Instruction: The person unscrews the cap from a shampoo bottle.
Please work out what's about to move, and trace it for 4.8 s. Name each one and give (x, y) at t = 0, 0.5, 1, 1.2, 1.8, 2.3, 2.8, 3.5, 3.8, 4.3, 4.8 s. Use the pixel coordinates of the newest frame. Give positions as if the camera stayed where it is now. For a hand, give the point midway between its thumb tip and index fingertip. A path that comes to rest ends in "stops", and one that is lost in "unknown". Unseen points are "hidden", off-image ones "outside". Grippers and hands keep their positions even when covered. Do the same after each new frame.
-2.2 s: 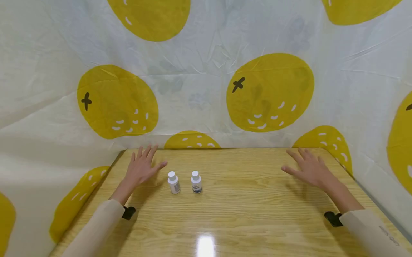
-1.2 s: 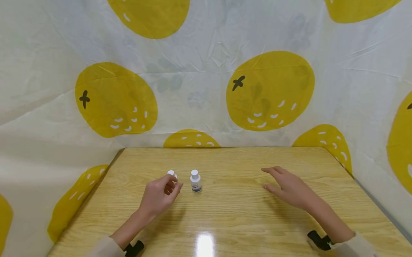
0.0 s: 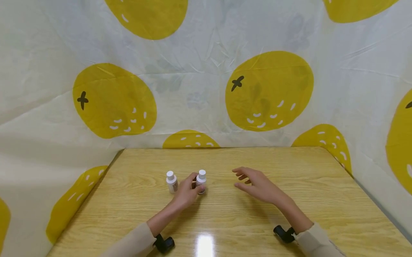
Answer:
small white shampoo bottle: (201, 183) (213, 183) (218, 186) stops
white screw cap: (202, 173) (219, 174) (226, 178) (227, 179) (228, 181) stops
left hand: (208, 182) (222, 181) (227, 186) (228, 187) (229, 190) stops
right hand: (237, 179) (231, 175) (228, 179) (228, 181) stops

